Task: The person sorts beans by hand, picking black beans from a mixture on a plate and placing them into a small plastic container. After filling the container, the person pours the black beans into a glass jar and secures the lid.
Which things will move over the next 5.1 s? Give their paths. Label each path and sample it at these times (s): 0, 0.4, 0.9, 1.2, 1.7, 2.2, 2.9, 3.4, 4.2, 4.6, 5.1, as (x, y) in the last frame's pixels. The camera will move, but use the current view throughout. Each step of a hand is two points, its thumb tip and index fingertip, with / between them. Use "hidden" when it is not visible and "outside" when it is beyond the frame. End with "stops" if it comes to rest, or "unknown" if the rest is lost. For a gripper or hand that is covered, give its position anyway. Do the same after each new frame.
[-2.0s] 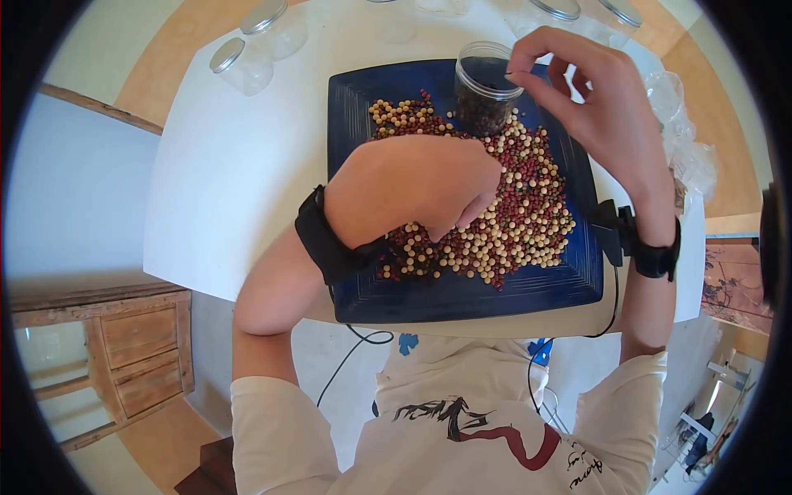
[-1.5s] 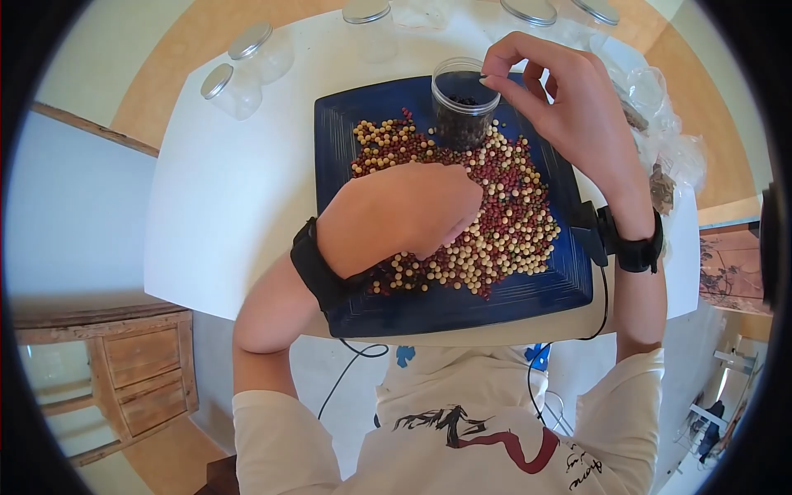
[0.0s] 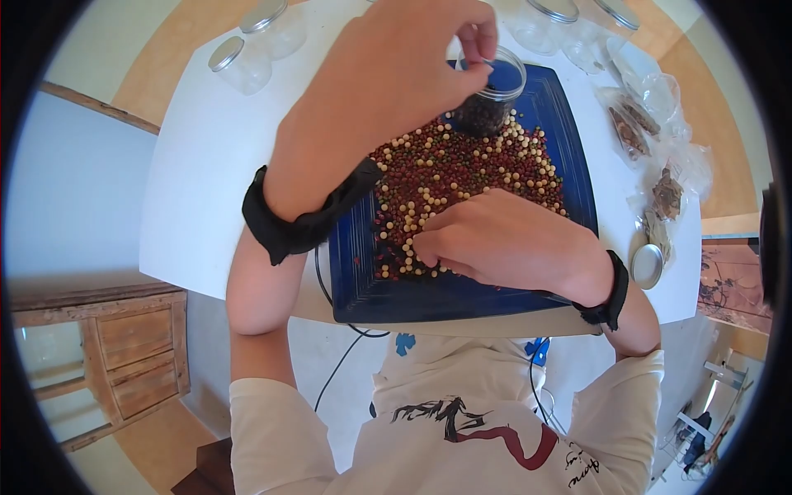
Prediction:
small clear plastic container: (488, 97) (488, 97) (480, 58) (483, 85) (484, 92) (484, 92) (484, 92) (484, 92) (496, 74) (491, 88) (475, 80)
left hand: (490, 72)/(484, 56) (458, 95)/(463, 44) (482, 95)/(458, 20) (488, 116)/(479, 45) (310, 64)/(310, 49) (270, 72)/(283, 66) (328, 29)/(316, 17) (513, 60)/(509, 47) (509, 97)/(504, 36) (508, 91)/(505, 33) (494, 83)/(486, 21)
right hand: (448, 259)/(447, 253) (476, 193)/(472, 189) (569, 34)/(570, 21) (552, 55)/(551, 36) (543, 83)/(538, 60) (541, 114)/(537, 90) (486, 203)/(479, 181) (455, 264)/(439, 258) (486, 182)/(474, 172) (516, 73)/(518, 59) (519, 66)/(519, 52)

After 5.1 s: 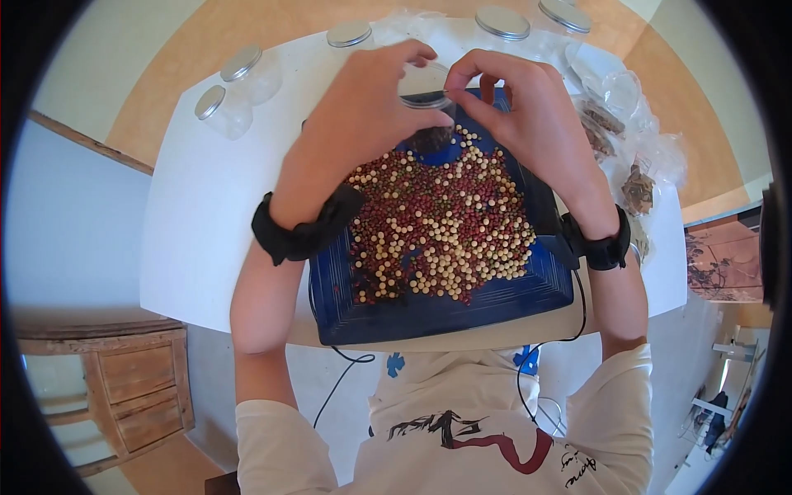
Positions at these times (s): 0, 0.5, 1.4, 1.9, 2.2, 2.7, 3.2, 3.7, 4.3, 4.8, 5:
black bean: (445, 93) (446, 87) (444, 87) (444, 95) (447, 103) (443, 102) (440, 113) (440, 121) (441, 121) hidden hidden
left hand: (442, 115)/(430, 58) (453, 128)/(442, 70) (443, 129)/(432, 74) (454, 140)/(444, 78) (377, 133)/(377, 92) (386, 253)/(394, 241) (395, 260)/(403, 262) (405, 264)/(410, 270) (398, 260)/(409, 254) (432, 101)/(422, 89) (433, 94)/(426, 82)
right hand: (460, 97)/(458, 84) (458, 88)/(454, 76) (458, 90)/(451, 77) (459, 99)/(452, 85) (462, 102)/(458, 92) (458, 101)/(458, 93) (451, 111)/(452, 107) (456, 121)/(455, 113) (463, 129)/(459, 117) (422, 282)/(413, 278) (416, 279)/(410, 282)

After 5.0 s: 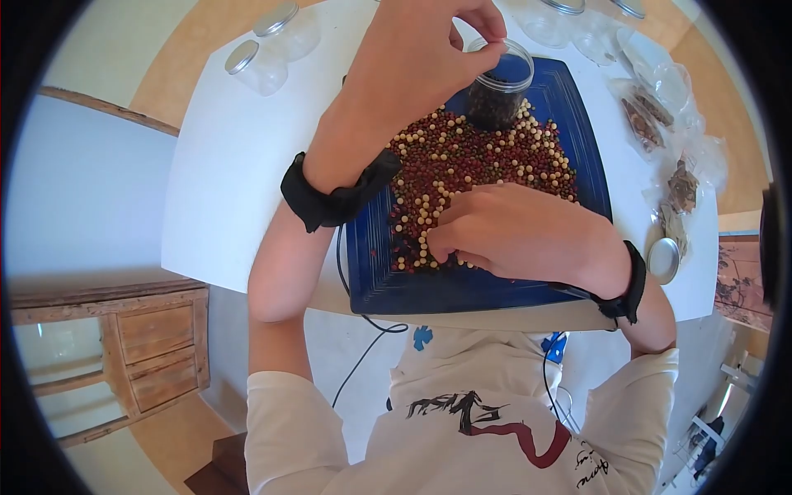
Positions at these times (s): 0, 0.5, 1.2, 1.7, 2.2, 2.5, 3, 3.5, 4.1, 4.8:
left hand: (496, 51)/(488, 38) (498, 60)/(492, 48) (452, 184)/(463, 173) (454, 236)/(466, 236) (458, 223)/(463, 230) (446, 223)/(456, 226) (470, 98)/(473, 93) (488, 44)/(479, 34) (446, 126)/(458, 122) (382, 222)/(392, 212)
right hand: (462, 250)/(455, 252) (465, 262)/(456, 260) (515, 63)/(519, 45) (524, 62)/(525, 40) (540, 60)/(547, 53) (542, 86)/(537, 70) (504, 210)/(502, 208) (466, 266)/(452, 263) (469, 256)/(460, 254) (519, 59)/(523, 50)

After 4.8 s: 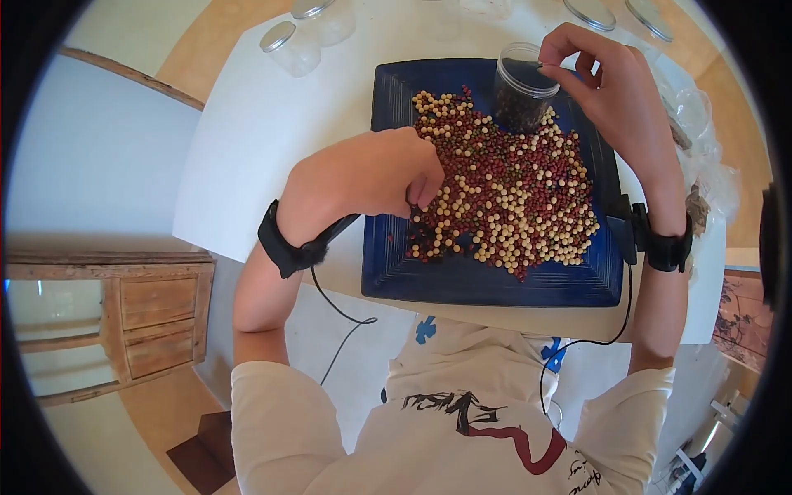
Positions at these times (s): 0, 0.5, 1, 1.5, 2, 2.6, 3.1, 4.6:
left hand: (401, 209)/(413, 200) (406, 202)/(411, 200) (428, 139)/(442, 133) (525, 67)/(532, 63) (516, 59)/(519, 58) (437, 171)/(443, 169) (416, 207)/(428, 207) (529, 65)/(530, 58)
right hand: (549, 68)/(553, 59) (554, 65)/(555, 57) (492, 202)/(485, 194) (473, 247)/(464, 243) (494, 226)/(494, 220) (557, 68)/(555, 61) (509, 124)/(507, 112) (466, 230)/(457, 223)

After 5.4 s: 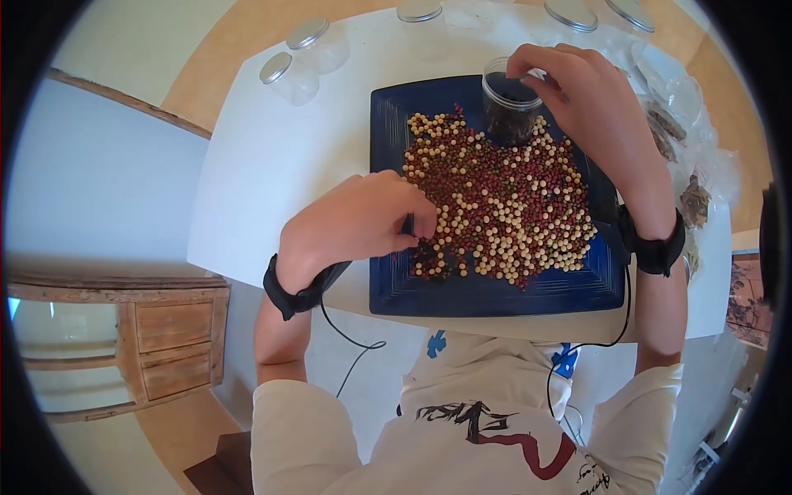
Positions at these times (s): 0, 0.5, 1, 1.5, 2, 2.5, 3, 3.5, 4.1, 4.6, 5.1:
left hand: (410, 239)/(419, 233) (408, 250)/(421, 246) (442, 150)/(458, 139) (514, 85)/(522, 79) (488, 76)/(493, 67) (421, 211)/(435, 205) (400, 249)/(414, 239) (406, 255)/(417, 244) (387, 218)/(399, 203) (490, 107)/(503, 97) (502, 78)/(510, 72)
right hand: (529, 79)/(524, 68) (476, 230)/(469, 219) (459, 269)/(452, 265) (459, 272)/(458, 269) (495, 210)/(491, 207) (538, 75)/(537, 64) (501, 116)/(494, 105) (455, 245)/(444, 235) (447, 251)/(436, 248) (469, 253)/(463, 256) (504, 222)/(498, 219)

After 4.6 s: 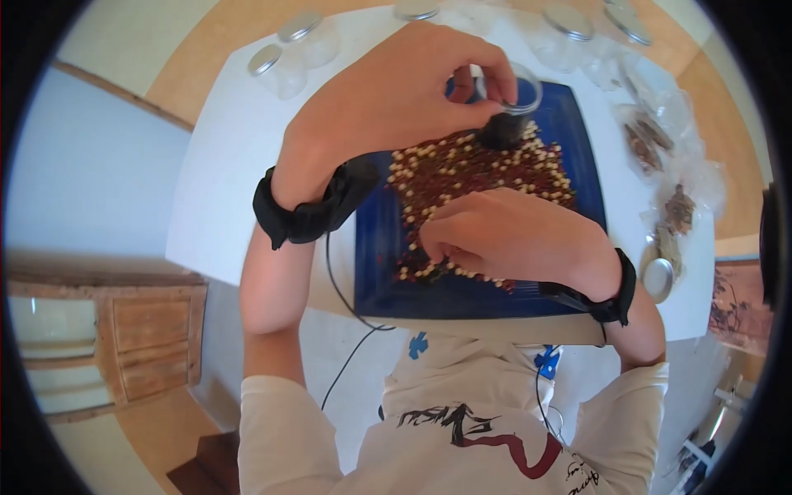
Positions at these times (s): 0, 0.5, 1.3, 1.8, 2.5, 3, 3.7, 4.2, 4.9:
left hand: (489, 110)/(503, 100) (500, 81)/(509, 76) (406, 246)/(426, 233) (402, 255)/(416, 250) (475, 95)/(484, 81) (502, 83)/(504, 70) (433, 184)/(441, 165) (403, 265)/(415, 255) (412, 153)/(415, 142)
right hand: (459, 254)/(453, 258) (498, 225)/(491, 222) (526, 82)/(530, 73) (468, 206)/(461, 195) (443, 275)/(433, 271) (442, 271)/(436, 271) (532, 90)/(535, 79) (533, 85)/(534, 76) (438, 265)/(434, 263)

